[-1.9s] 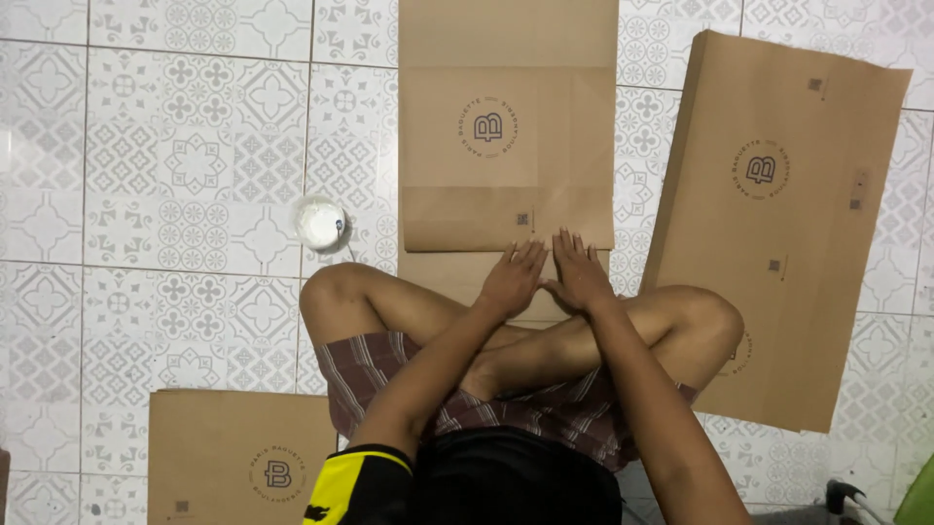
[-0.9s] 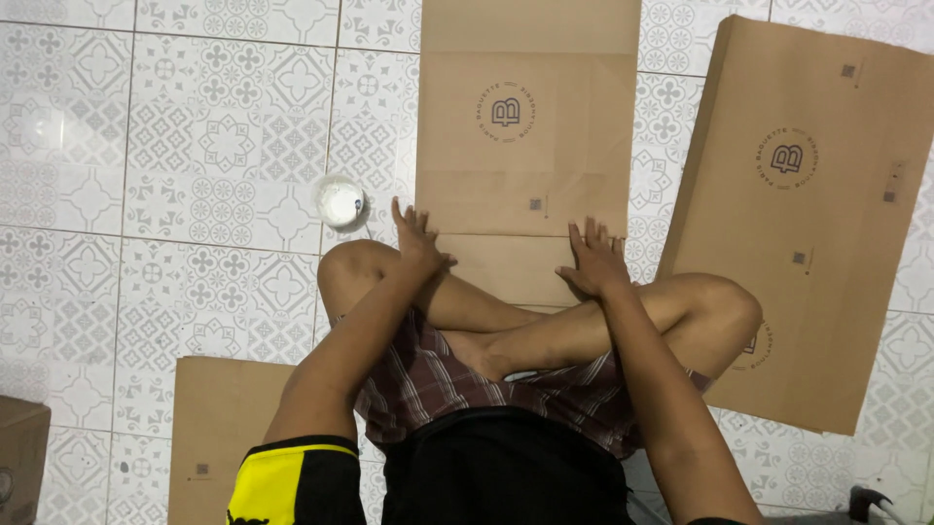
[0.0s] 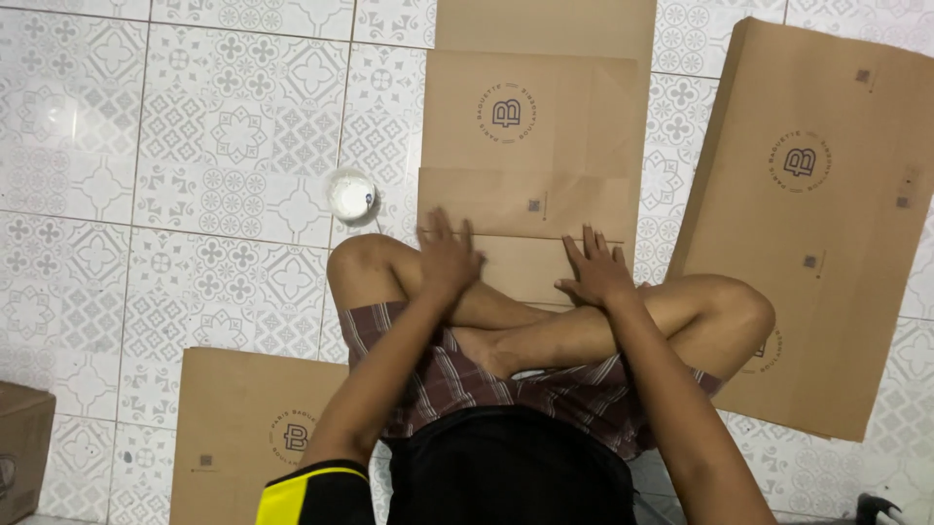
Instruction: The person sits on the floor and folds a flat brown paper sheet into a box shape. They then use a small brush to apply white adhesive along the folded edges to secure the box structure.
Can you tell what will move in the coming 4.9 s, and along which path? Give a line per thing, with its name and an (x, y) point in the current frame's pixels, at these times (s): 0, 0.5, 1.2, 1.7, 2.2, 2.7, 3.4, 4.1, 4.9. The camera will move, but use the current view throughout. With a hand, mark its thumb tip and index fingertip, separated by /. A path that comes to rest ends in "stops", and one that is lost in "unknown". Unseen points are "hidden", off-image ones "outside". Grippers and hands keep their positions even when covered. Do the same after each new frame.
brown paper sheet with logo: (527, 150) (528, 150) (537, 134) (534, 135) (554, 143) (546, 140) (542, 139) stops
left hand: (482, 254)/(466, 222) (546, 275)/(528, 238) (529, 261)/(510, 224) (467, 244)/(436, 223) (454, 238)/(427, 209) (447, 224)/(435, 210) (428, 209)/(427, 196) (432, 196)/(430, 198) (450, 219)/(458, 208)
right hand: (555, 282)/(564, 237) (584, 275)/(613, 242) (558, 266)/(572, 223) (574, 251)/(611, 215) (606, 234)/(642, 209) (642, 218)/(650, 214) (644, 220)/(647, 215) (658, 207)/(638, 219) (609, 247)/(613, 220)

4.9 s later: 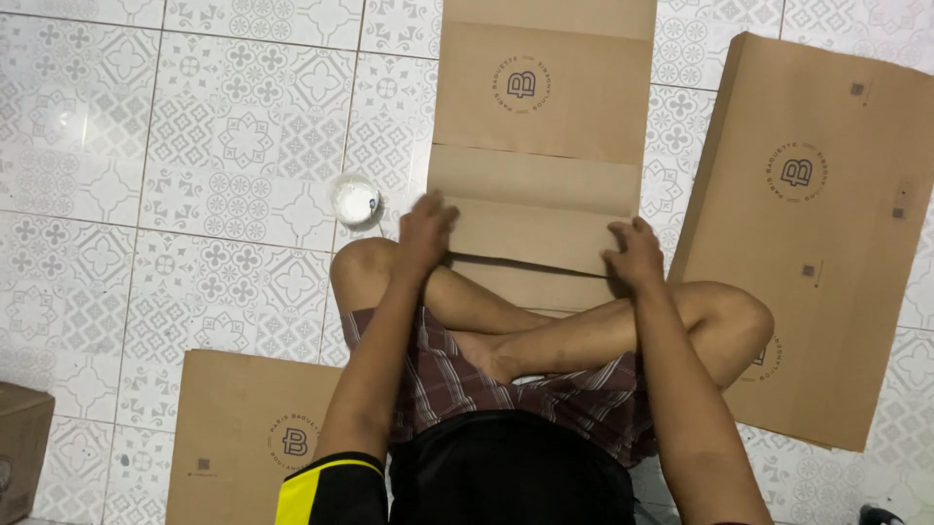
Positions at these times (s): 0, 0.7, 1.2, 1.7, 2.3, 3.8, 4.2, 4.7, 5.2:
small cup of white glue: (356, 201) (356, 201) (356, 201) (364, 203) (379, 189) (387, 193) (342, 202) stops
small blue-tipped brush: (378, 222) (378, 222) (378, 222) (393, 211) (417, 202) (456, 213) (510, 223) (598, 204) (632, 189)
left hand: (449, 224)/(457, 213) (460, 245)/(460, 241) (327, 215)/(320, 208) (350, 216)/(347, 217) (364, 209)/(360, 204) (372, 210)/(367, 204) (334, 220)/(328, 217) (452, 231)/(444, 191) (447, 190)/(418, 162)
right hand: (606, 253)/(610, 226) (578, 250)/(583, 235) (398, 229)/(383, 213) (386, 222)/(375, 207) (421, 202)/(420, 195) (457, 215)/(452, 222) (513, 232)/(507, 233) (601, 221)/(594, 223) (642, 194)/(638, 195)

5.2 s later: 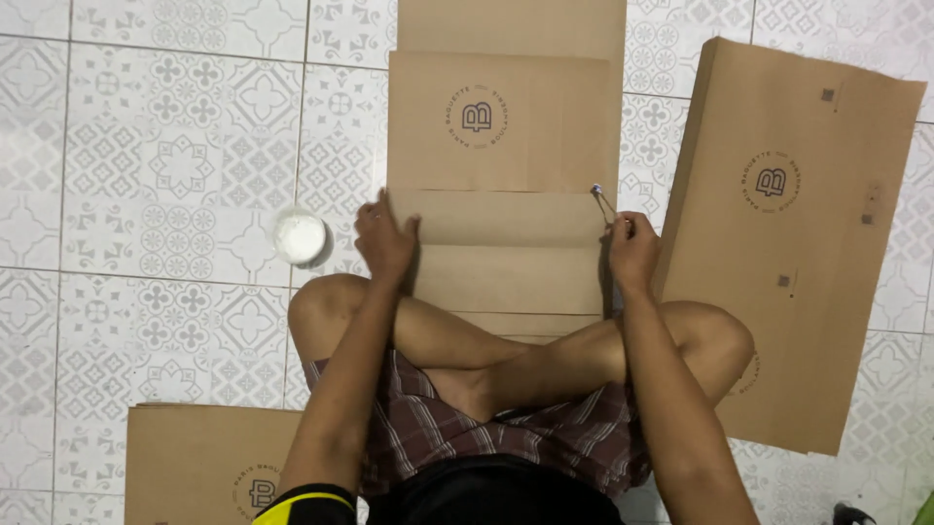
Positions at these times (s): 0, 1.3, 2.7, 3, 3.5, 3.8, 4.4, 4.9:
brown paper sheet with logo: (501, 187) (506, 216) (510, 212) (511, 211) (513, 207) (522, 205) (515, 203) (530, 203)
small blue-tipped brush: (609, 207) (601, 218) (564, 222) (563, 223) (566, 223) (570, 222) (584, 221) (515, 243)
left hand: (415, 219)/(381, 191) (421, 296)/(417, 278) (435, 268)/(400, 218) (417, 243)/(382, 215) (412, 215)/(390, 203) (423, 214)/(404, 205) (411, 233)/(392, 215) (438, 247)/(427, 221)
right hand: (621, 217)/(617, 218) (612, 231)/(607, 231) (575, 231)/(575, 233) (579, 236)/(580, 234) (581, 236)/(582, 235) (585, 234)/(585, 233) (598, 234)/(595, 236) (534, 251)/(532, 249)

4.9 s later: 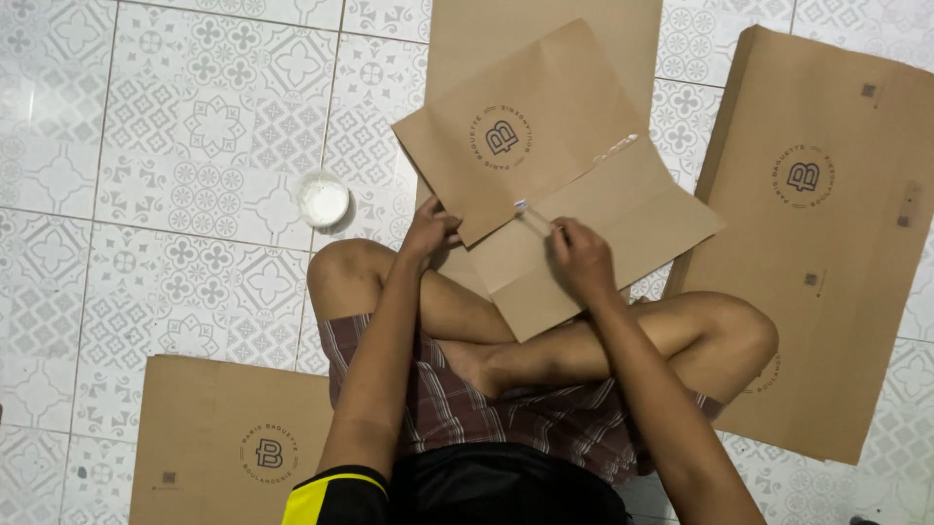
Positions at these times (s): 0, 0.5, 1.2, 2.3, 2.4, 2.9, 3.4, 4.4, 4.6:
small blue-tipped brush: (539, 217) (494, 253) (512, 246) (572, 201) (590, 193) (596, 179) (581, 185) (613, 166) (603, 173)
left hand: (460, 219)/(451, 194) (467, 223)/(464, 202) (469, 226)/(467, 206) (469, 222)/(456, 197) (467, 212)/(454, 195) (462, 199)/(451, 183) (462, 199)/(450, 181) (462, 201)/(456, 185) (460, 203)/(455, 189)
right hand: (557, 227)/(555, 225) (511, 260)/(510, 259) (525, 257)/(524, 256) (589, 210)/(590, 205) (607, 202)/(610, 200) (609, 186)/(611, 187) (592, 194)/(592, 193) (623, 178)/(622, 176) (619, 180)/(618, 178)

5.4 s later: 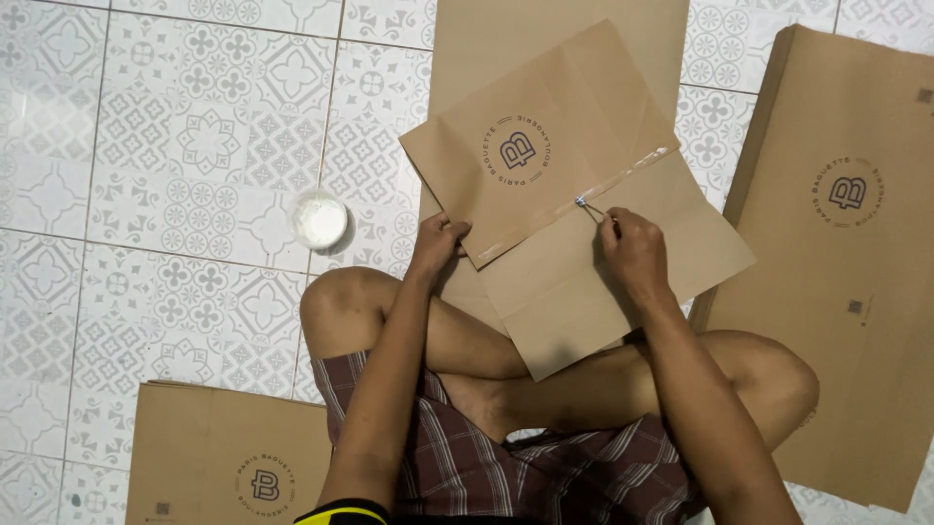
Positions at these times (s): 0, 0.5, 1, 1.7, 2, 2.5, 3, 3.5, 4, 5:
small blue-tipped brush: (595, 210) (564, 227) (545, 236) (534, 244) (552, 234) (519, 252) (529, 251) (510, 267) (504, 273) (518, 256)
left hand: (467, 228)/(468, 217) (469, 225)/(471, 215) (470, 226)/(471, 215) (475, 225)/(472, 213) (476, 225)/(474, 214) (477, 226)/(474, 214) (482, 229)/(479, 216) (481, 233)/(480, 227) (481, 234)/(478, 227) (487, 227)/(484, 220)
right hand: (610, 216)/(609, 215) (574, 235)/(573, 231) (560, 244)/(561, 245) (546, 256)/(548, 255) (561, 249)/(563, 250) (531, 266)/(532, 264) (542, 259)/(541, 261) (522, 272)/(524, 272) (517, 279)/(519, 277) (532, 264)/(531, 267)

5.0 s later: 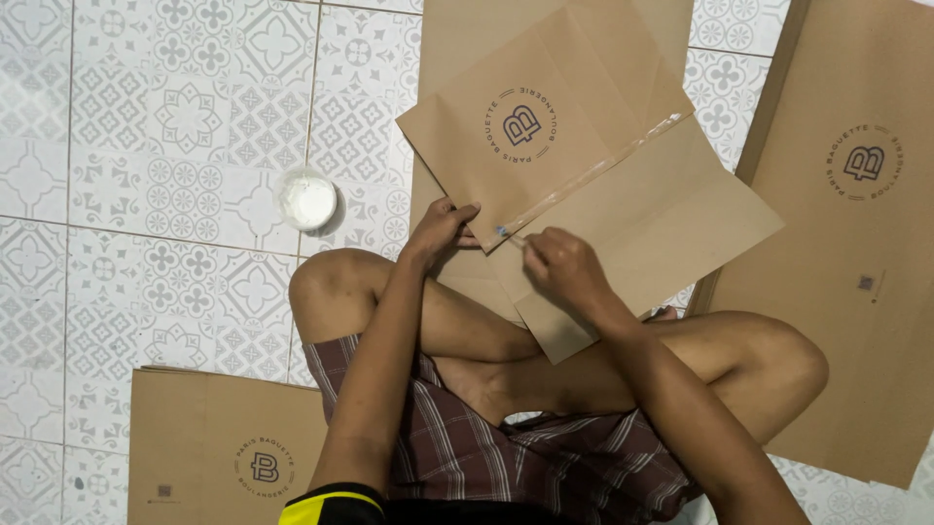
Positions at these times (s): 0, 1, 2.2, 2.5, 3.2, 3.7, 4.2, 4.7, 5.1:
brown paper sheet with logo: (588, 175) (586, 177) (566, 172) stops
small blue-tipped brush: (515, 238) (555, 211) (663, 137) (619, 160) (675, 127) (691, 118) (691, 117) (686, 122) (693, 118)
left hand: (482, 207)/(480, 200) (479, 209)/(478, 199) (469, 199)/(465, 196) (471, 199)/(464, 196) (473, 202)/(466, 199) (474, 200)/(468, 200) (475, 200)/(466, 205) stops
right hand: (529, 246)/(528, 248) (565, 223)/(565, 225) (676, 148)/(674, 143) (629, 175)/(628, 170) (692, 140)/(691, 136) (706, 129)/(703, 127) (705, 130)/(703, 127) (700, 134)/(697, 130) (707, 133)/(705, 128)

